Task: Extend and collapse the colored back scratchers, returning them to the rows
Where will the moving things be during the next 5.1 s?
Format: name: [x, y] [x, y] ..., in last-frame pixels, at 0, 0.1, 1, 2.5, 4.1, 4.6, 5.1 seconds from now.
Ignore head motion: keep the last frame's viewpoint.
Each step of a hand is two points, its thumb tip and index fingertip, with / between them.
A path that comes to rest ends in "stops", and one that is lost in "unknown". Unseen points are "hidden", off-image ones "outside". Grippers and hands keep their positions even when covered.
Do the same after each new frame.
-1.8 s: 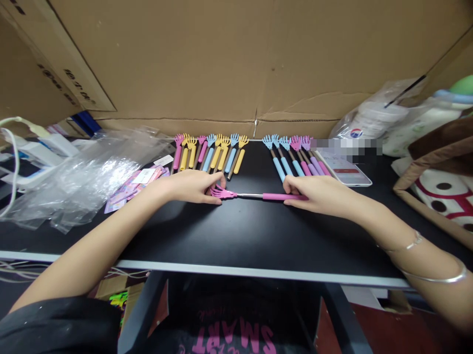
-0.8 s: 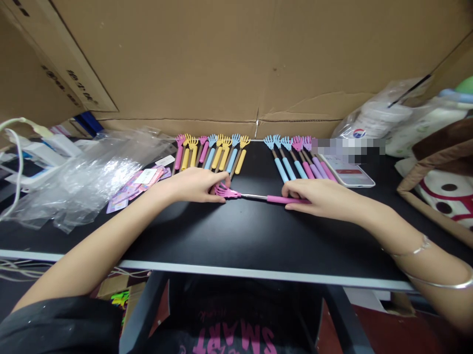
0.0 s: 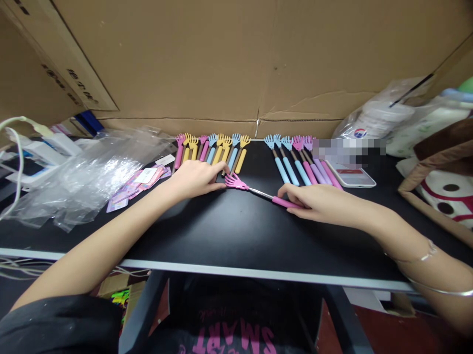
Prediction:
pink telescopic back scratcher: [268, 197] [269, 197] [277, 186] [280, 186] [268, 169] [278, 161] [272, 167]
left hand: [225, 185]/[223, 172] [224, 184]/[222, 173] [223, 184]/[222, 177] [223, 185]/[224, 178] [216, 175]/[211, 185] [182, 166]/[173, 172] [202, 170]/[200, 180]
right hand: [289, 208]/[283, 203] [290, 208]/[283, 202] [285, 199]/[281, 189] [281, 205]/[282, 198] [313, 170]/[313, 177] unknown

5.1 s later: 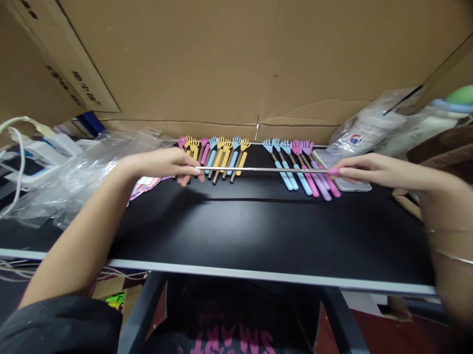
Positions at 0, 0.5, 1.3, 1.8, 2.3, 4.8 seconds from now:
pink telescopic back scratcher: [272, 170] [267, 195] [269, 169] [267, 188] [270, 173] [268, 172]
left hand: [203, 173]/[201, 182] [240, 199]/[239, 206] [200, 171]/[197, 178] [243, 189]/[239, 192] [211, 179]/[210, 186] [211, 174]/[201, 181]
right hand: [325, 176]/[323, 185] [282, 197]/[277, 200] unknown

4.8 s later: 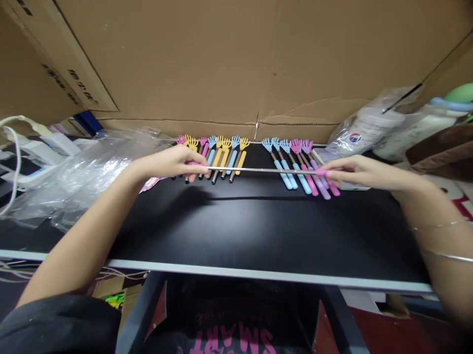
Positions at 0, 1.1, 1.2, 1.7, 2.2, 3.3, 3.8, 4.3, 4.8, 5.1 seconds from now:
pink telescopic back scratcher: [268, 171] [268, 158] [264, 164] [263, 177] [270, 184] [270, 174] [270, 185] [273, 169] [264, 163] [268, 187]
left hand: [210, 174]/[200, 180] [189, 164]/[184, 168] [187, 167]/[183, 171] [214, 173]/[211, 178] [243, 185]/[240, 187] [219, 174]/[213, 177] [243, 188]/[239, 187] [207, 178]/[196, 186] [203, 163]/[200, 164] [242, 184]/[238, 185]
right hand: [323, 172]/[314, 175] [336, 162]/[331, 159] [328, 168]/[324, 167] [307, 188]/[301, 192] [287, 190]/[280, 187] [307, 179]/[301, 179] [284, 190]/[276, 185] [330, 173]/[315, 170] [320, 174]/[307, 174] [286, 189]/[276, 186]

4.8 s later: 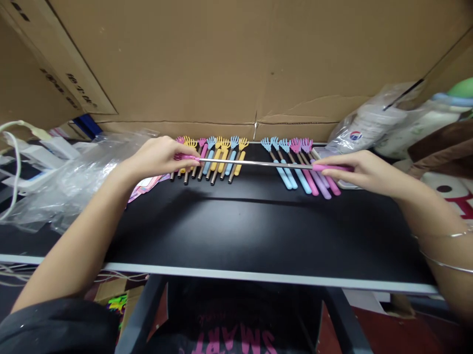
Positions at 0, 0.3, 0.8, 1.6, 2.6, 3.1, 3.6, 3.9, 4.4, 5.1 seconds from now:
pink telescopic back scratcher: [263, 163] [267, 188] [268, 174] [271, 178] [267, 171] [268, 184] [269, 183] [268, 180] [268, 186] [268, 181]
left hand: [201, 164]/[199, 165] [241, 185]/[237, 186] [214, 178]/[212, 185] [220, 180]/[216, 185] [195, 174]/[190, 181] [234, 184]/[228, 186] [233, 186]/[231, 189] [226, 182]/[225, 180] [232, 186]/[229, 185] [234, 180]/[229, 179]
right hand: [320, 174]/[307, 174] [286, 190]/[276, 186] [316, 182]/[300, 181] [315, 184]/[303, 187] [334, 179]/[323, 182] [294, 189]/[287, 186] [298, 190]/[286, 186] [299, 188]/[297, 184] [294, 189]/[296, 187] [294, 186]/[292, 183]

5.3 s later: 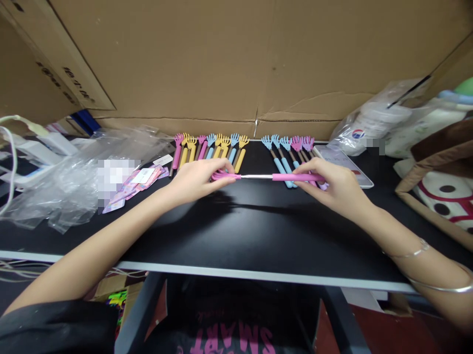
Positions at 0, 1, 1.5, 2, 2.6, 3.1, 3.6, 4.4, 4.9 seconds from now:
pink telescopic back scratcher: [268, 177] [268, 172] [273, 175] [273, 169] [267, 182] [266, 186] [266, 185] [272, 170] [271, 161]
left hand: [236, 178]/[229, 177] [215, 176]/[212, 174] [201, 180]/[200, 177] [215, 172]/[212, 174] [236, 183]/[231, 184] [240, 189]/[237, 188] [240, 187]/[238, 184] [196, 171]/[188, 177] [199, 167]/[189, 172]
right hand: [296, 181]/[293, 178] [319, 181]/[310, 184] [348, 181]/[338, 188] unknown

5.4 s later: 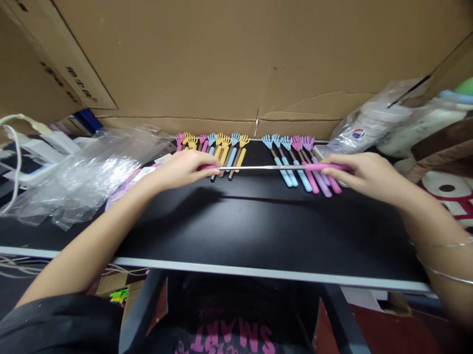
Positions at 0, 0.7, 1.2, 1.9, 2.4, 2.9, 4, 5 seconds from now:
pink telescopic back scratcher: [272, 167] [267, 183] [265, 170] [269, 173] [264, 165] [268, 183] [267, 185] [270, 165]
left hand: [221, 172]/[216, 177] [240, 184]/[234, 185] [223, 173]/[217, 176] [199, 175]/[193, 182] [213, 165]/[206, 168] [242, 185]/[238, 184] [240, 186]/[236, 186] [195, 170]/[189, 175]
right hand: [319, 170]/[315, 173] [288, 186]/[288, 184] [306, 174]/[309, 178] [339, 179]/[335, 189] [318, 175]/[305, 175] [291, 188]/[289, 186] [291, 189]/[289, 189] [344, 172]/[334, 174]

